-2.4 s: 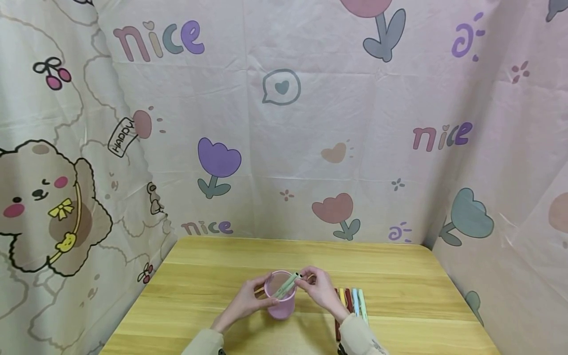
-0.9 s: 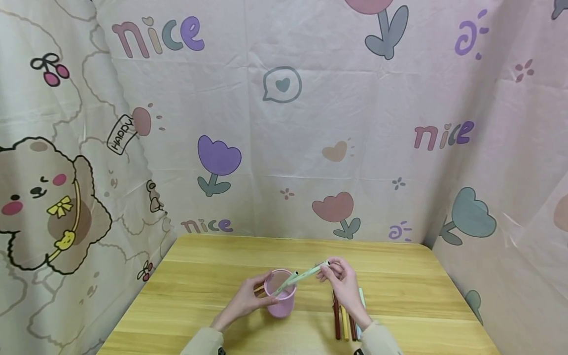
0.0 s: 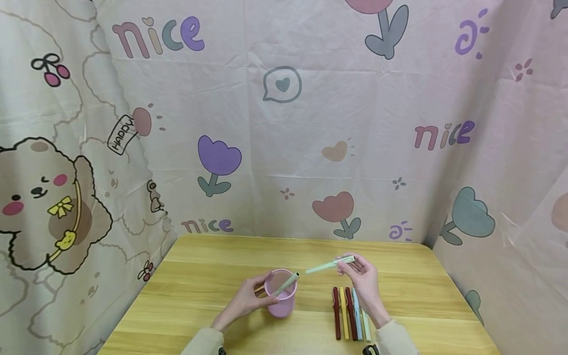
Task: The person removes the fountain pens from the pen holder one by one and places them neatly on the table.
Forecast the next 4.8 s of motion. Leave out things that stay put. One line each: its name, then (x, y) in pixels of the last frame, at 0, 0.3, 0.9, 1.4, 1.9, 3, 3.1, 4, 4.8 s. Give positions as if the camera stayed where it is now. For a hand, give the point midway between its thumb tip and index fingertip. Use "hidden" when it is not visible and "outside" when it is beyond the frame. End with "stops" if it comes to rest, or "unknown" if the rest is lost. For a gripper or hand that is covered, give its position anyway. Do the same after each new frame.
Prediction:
pale green fountain pen: (330, 264) (343, 268) (357, 286) (368, 298) (373, 304) (374, 314) stops
right hand: (336, 264) (347, 260) (355, 268) (363, 280) (368, 288) (367, 299) stops

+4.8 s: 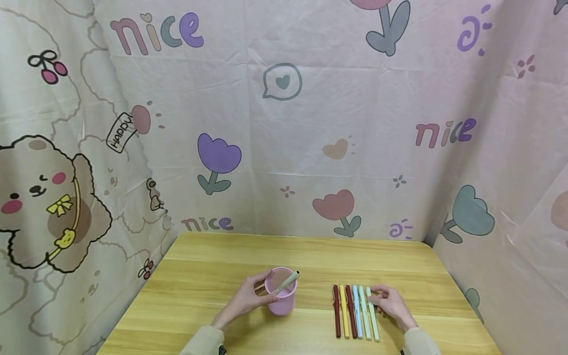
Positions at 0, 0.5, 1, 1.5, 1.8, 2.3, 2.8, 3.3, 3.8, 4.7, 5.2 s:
right hand: (366, 298) (366, 298) (366, 299) (368, 298) (368, 293) (359, 285) (339, 283) (324, 283) (311, 283) (291, 278) (288, 279)

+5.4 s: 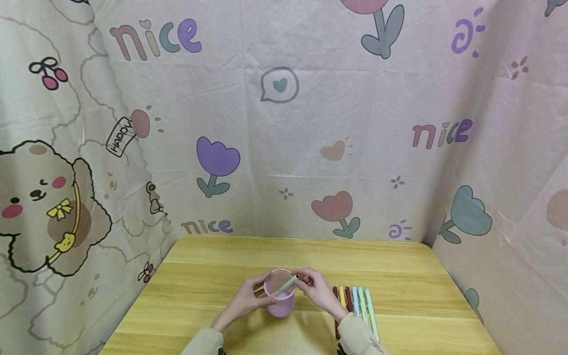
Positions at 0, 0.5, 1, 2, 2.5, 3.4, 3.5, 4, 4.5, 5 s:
pale green fountain pen: (285, 286) (287, 287) (290, 283) (304, 267) (320, 263) (346, 267) (348, 268) (365, 277) (374, 289) (378, 294)
right hand: (287, 281) (288, 283) (295, 278) (315, 266) (332, 262) (352, 266) (354, 266) (367, 267) (372, 272) (373, 276)

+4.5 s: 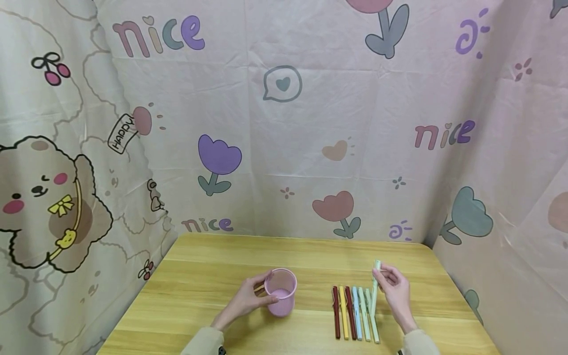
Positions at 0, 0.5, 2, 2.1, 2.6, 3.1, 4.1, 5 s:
pale green fountain pen: (375, 289) (379, 294) (383, 310) (383, 311) (383, 316) stops
right hand: (373, 272) (374, 276) (376, 295) (375, 296) (374, 302) stops

